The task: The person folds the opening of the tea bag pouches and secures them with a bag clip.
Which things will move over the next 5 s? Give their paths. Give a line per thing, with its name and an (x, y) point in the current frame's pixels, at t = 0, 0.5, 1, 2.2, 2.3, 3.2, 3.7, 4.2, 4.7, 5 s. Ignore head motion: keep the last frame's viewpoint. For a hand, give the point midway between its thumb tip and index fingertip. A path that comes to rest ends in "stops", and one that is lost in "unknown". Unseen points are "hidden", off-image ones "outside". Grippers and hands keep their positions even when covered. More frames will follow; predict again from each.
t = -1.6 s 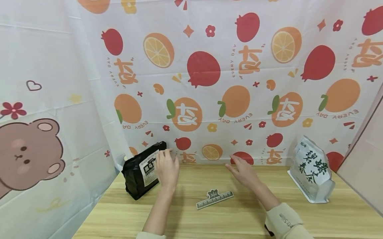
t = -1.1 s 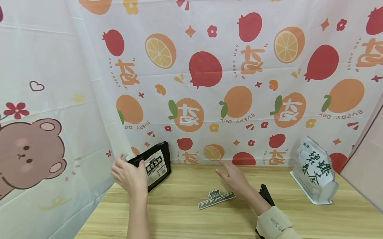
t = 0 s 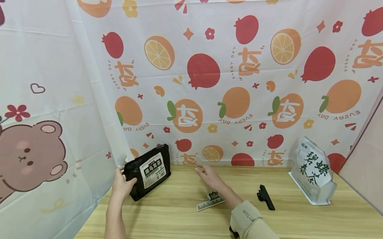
black oolong tea pouch: (148, 173) (151, 175) (153, 179) (155, 181) (155, 182) (155, 182) (155, 182) (156, 185) (157, 186) (157, 188)
right hand: (186, 168) (178, 165) (168, 165) (167, 163) (167, 164) (167, 168) (167, 169) (168, 170) (168, 173) (169, 174)

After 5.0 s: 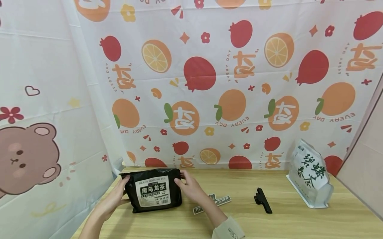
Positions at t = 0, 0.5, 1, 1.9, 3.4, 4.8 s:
black oolong tea pouch: (153, 191) (154, 190) (155, 190) (161, 191) (171, 199) (178, 198)
left hand: (116, 175) (117, 176) (117, 177) (123, 179) (130, 185) (139, 184)
right hand: (165, 176) (167, 175) (167, 176) (174, 177) (185, 185) (192, 184)

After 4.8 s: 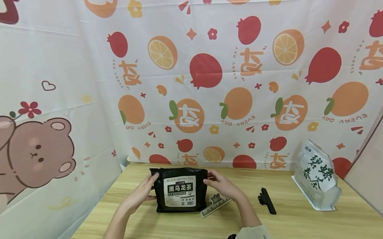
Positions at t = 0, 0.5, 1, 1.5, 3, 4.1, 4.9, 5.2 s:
black oolong tea pouch: (180, 190) (183, 189) (186, 188) (190, 189) (193, 190) stops
left hand: (144, 174) (147, 173) (151, 172) (154, 172) (185, 167) (196, 171) (192, 169) (190, 167)
right hand: (194, 177) (197, 178) (200, 177) (204, 177) (203, 175) (204, 169) (201, 172) (199, 174)

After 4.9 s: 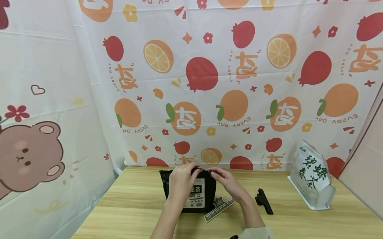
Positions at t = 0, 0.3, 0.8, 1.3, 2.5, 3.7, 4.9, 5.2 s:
right hand: (199, 172) (197, 174) (194, 176) (194, 175) (194, 177) (196, 179) (190, 175) (190, 175)

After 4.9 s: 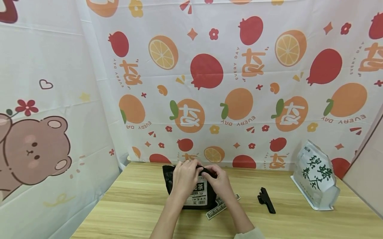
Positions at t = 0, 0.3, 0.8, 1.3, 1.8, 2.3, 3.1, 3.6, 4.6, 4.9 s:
right hand: (192, 173) (192, 173) (192, 173) (191, 171) (191, 172) (192, 173) (193, 172) (193, 173) (197, 176) (202, 179)

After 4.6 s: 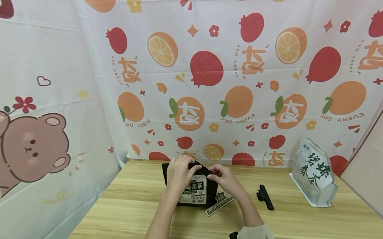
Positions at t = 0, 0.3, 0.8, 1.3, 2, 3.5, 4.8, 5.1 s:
piano keyboard bag clip: (221, 202) (221, 202) (221, 202) (221, 202) (221, 207) (230, 198) (229, 188) (229, 187)
right hand: (197, 176) (202, 179) (202, 178) (211, 191) (213, 200) (221, 196) (221, 185) (221, 184)

